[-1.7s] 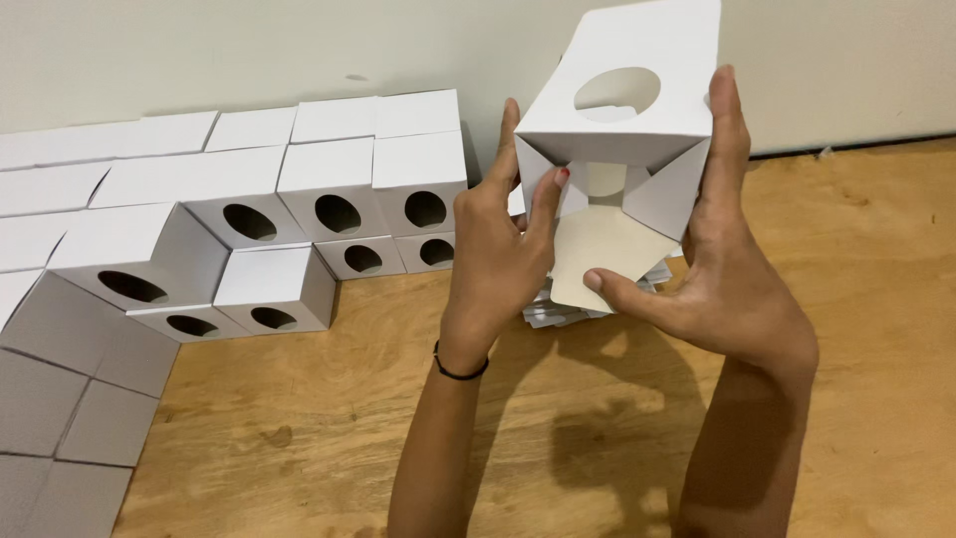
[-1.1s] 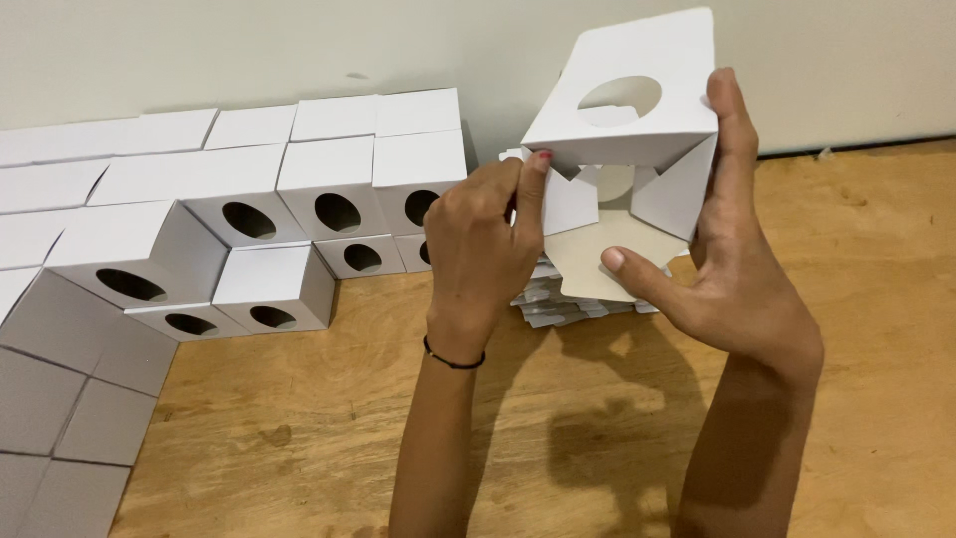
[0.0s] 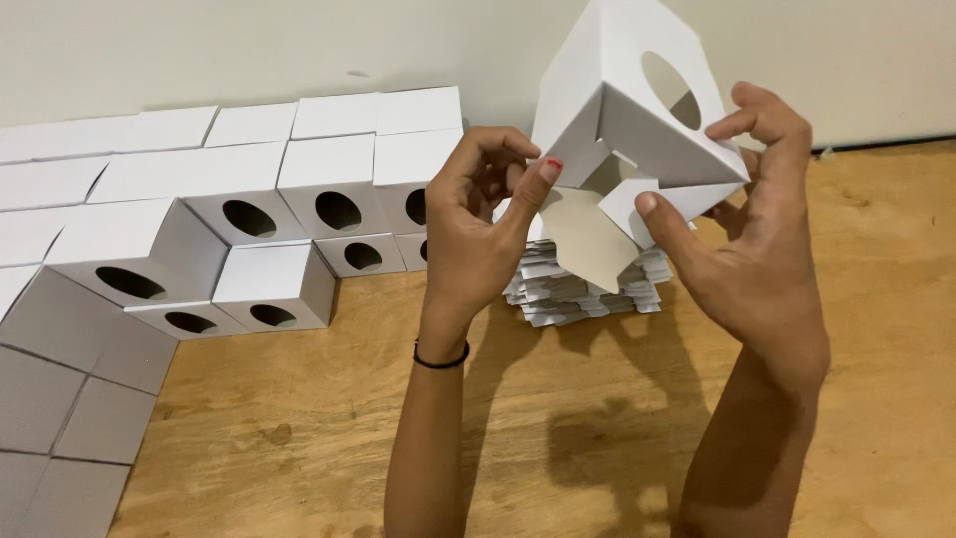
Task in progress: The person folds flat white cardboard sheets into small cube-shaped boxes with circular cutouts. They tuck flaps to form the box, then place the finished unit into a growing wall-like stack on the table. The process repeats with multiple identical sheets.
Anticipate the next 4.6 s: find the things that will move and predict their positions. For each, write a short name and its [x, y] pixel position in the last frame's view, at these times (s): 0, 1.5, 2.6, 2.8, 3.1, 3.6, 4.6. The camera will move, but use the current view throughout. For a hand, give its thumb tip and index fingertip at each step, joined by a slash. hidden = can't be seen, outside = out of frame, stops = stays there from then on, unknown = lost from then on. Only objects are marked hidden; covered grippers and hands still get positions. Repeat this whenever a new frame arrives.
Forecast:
white cardboard box with circular cutout: [635, 142] [665, 143] [670, 144] [676, 145] [660, 147] [640, 147] [637, 141]
left hand: [552, 170]/[538, 171] [593, 200]/[575, 90] [601, 188]/[608, 103] [605, 189]/[620, 104] [587, 190]/[557, 96] [572, 176]/[550, 103] [584, 174]/[566, 117]
right hand: [649, 207]/[720, 134] [654, 218]/[625, 178] [662, 219]/[630, 172] [672, 216]/[655, 132] [686, 195]/[640, 146] [662, 205]/[624, 146] [631, 206]/[616, 189]

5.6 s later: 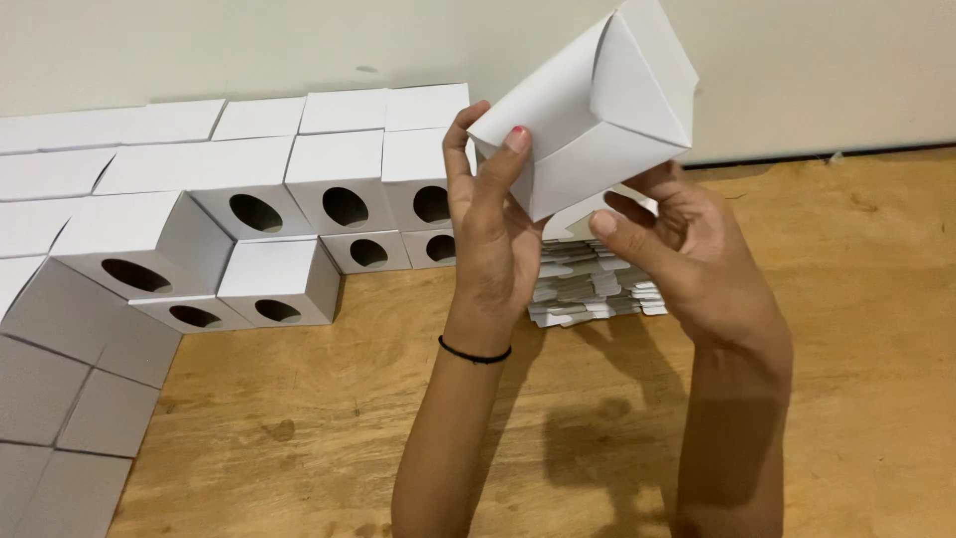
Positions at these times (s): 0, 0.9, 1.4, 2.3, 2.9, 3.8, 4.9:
white cardboard box with circular cutout: [595, 123] [630, 161] [629, 158] [647, 167] [635, 157] [660, 163] [607, 142]
left hand: [519, 149]/[483, 121] [603, 176]/[577, 125] [605, 172]/[588, 137] [615, 189]/[626, 183] [574, 167]/[595, 169] [606, 217]/[473, 77] [654, 204]/[596, 179]
right hand: [595, 227]/[578, 168] [678, 176]/[691, 109] [669, 167]/[687, 138] [635, 185]/[651, 185] [688, 182]/[691, 172] [704, 257]/[726, 134] [633, 201]/[647, 190]

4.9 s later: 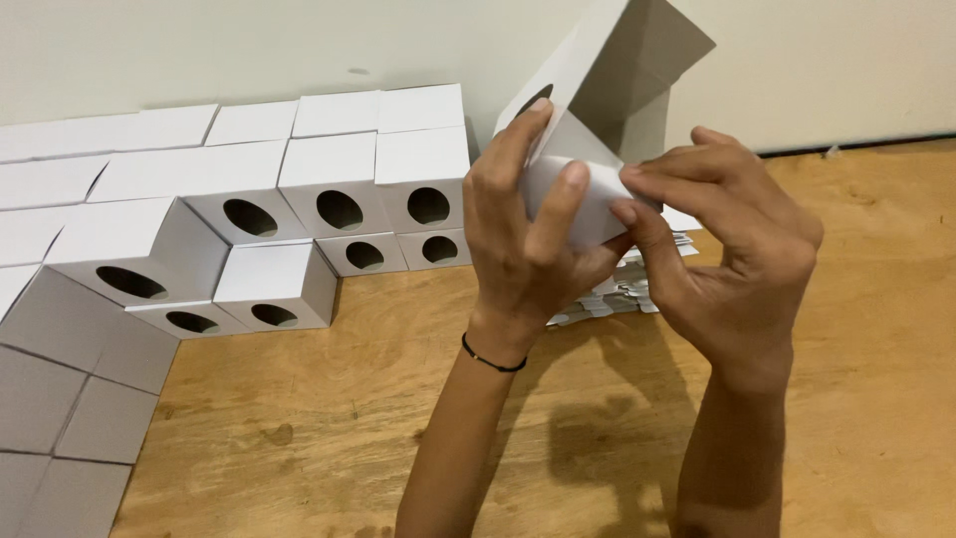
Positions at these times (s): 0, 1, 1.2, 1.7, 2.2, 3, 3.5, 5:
white cardboard box with circular cutout: [590, 142] [620, 148] [615, 143] [606, 133] [629, 176] [635, 221] [608, 198] [644, 242]
left hand: [640, 204]/[578, 179] [644, 206]/[645, 154] [622, 182]/[597, 130] [646, 195]/[543, 110] [630, 259]/[582, 126] [650, 318]/[632, 171] [621, 268]/[573, 138] [606, 333]/[566, 137]
right hand: [618, 201]/[632, 189] [665, 188]/[673, 207] [644, 189]/[659, 214] [629, 209]/[657, 150] [726, 137]/[728, 139] [721, 150]/[744, 173] [678, 175]/[685, 216] [777, 322]/[741, 147]

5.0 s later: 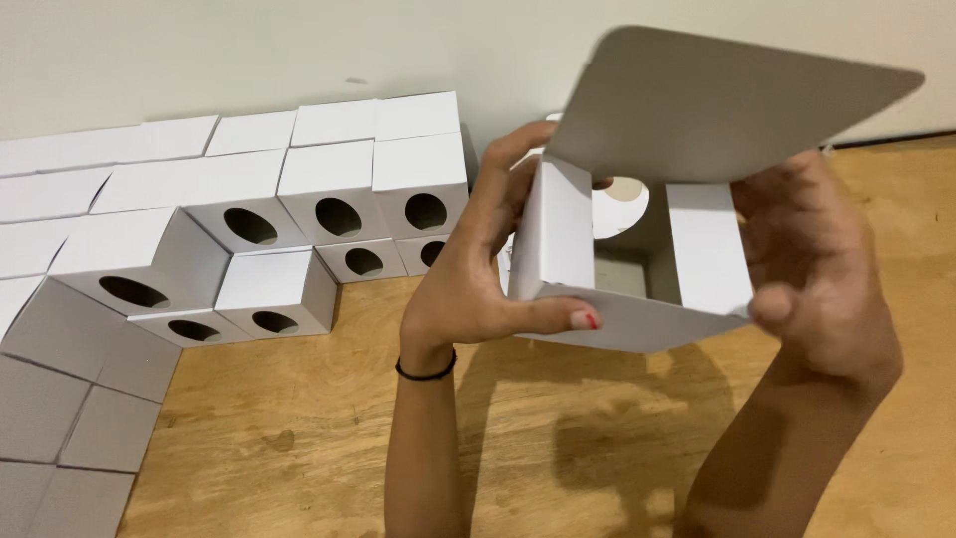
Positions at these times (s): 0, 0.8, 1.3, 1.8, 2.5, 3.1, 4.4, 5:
white cardboard box with circular cutout: [635, 239] [638, 295] [632, 239] [633, 239] [688, 232] [680, 238] [634, 229] [641, 226]
left hand: [599, 327]/[557, 138] [604, 298]/[611, 198] [436, 206]/[557, 124] [570, 277]/[579, 207] [662, 284]/[659, 268] [671, 286]/[670, 276] [597, 213]/[603, 211] [572, 195]/[581, 144]
right hand: [764, 314]/[728, 146] [728, 268]/[676, 210] [654, 309]/[666, 238] [831, 352]/[750, 197] [714, 280]/[742, 252] [705, 277]/[717, 261] [690, 208]/[678, 193] [710, 196]/[701, 106]

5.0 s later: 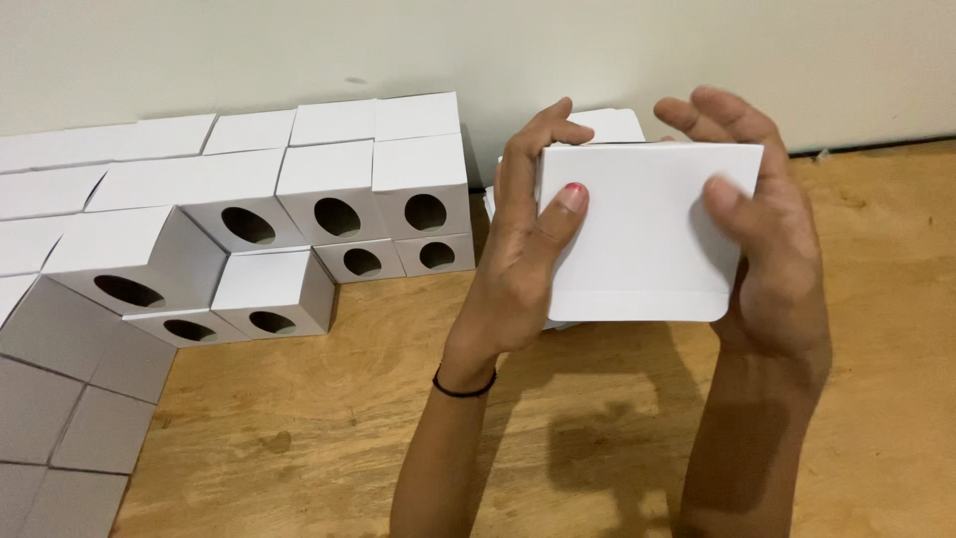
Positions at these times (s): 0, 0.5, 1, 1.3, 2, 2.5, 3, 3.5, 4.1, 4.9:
white cardboard box with circular cutout: [645, 229] [576, 194] [610, 188] [612, 195] [626, 248] [624, 253] [612, 224] [583, 234] [597, 246] [605, 142]
left hand: [577, 197]/[586, 145] [498, 160]/[519, 147] [590, 227]/[577, 167] [563, 211]/[576, 154] [554, 224]/[603, 139] [572, 205]/[602, 133] [519, 179]/[561, 167] [504, 173]/[530, 170] [453, 144]/[501, 168] [488, 148]/[485, 104]
right hand: [716, 198]/[705, 109] [600, 278]/[605, 244] [638, 224]/[650, 192] [633, 224]/[651, 191] [646, 193]/[641, 185] [643, 213]/[639, 209] [673, 230]/[670, 196] [689, 211]/[663, 199] [701, 262]/[697, 130] [691, 163]/[707, 108]

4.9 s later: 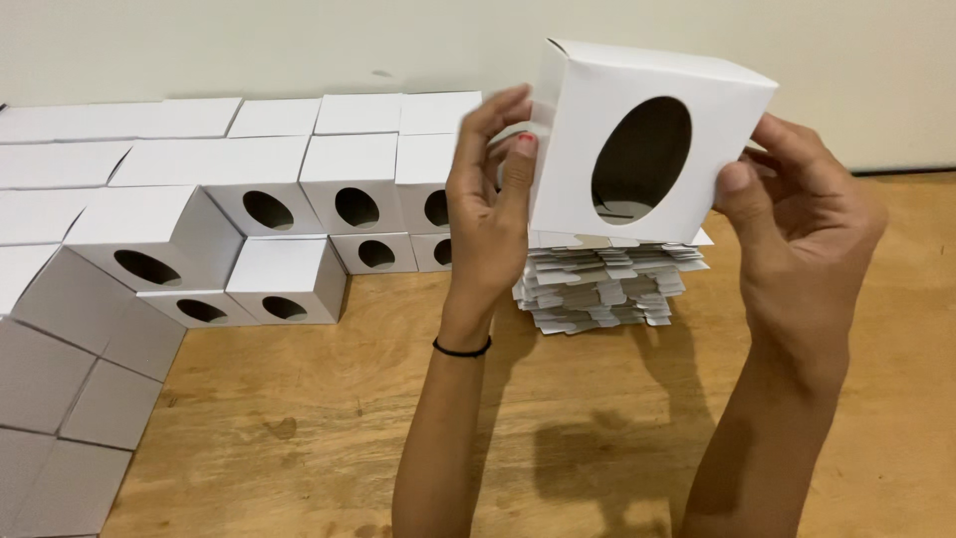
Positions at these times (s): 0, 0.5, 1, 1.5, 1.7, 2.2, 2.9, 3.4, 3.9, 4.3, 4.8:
white cardboard box with circular cutout: [645, 146] [456, 179] [266, 231] [230, 243] [228, 246] [226, 244] [231, 242] [229, 242] [271, 238] stops
left hand: [528, 146]/[526, 102] [418, 204]/[408, 153] [265, 257]/[239, 236] [277, 292]/[208, 264] [285, 296]/[213, 273] [269, 325]/[187, 290] [278, 327]/[186, 293] [281, 324]/[190, 290] [360, 292]/[374, 288] [563, 241]/[567, 237] [598, 233]/[553, 190]
right hand: [729, 173]/[748, 120] [529, 225]/[551, 168] [327, 271]/[339, 223] [299, 293]/[307, 245] [298, 297]/[305, 245] [292, 304]/[305, 242] [292, 322]/[313, 245] [288, 335]/[314, 250] [369, 289]/[363, 249] [645, 231]/[667, 206] [672, 236]/[692, 224]

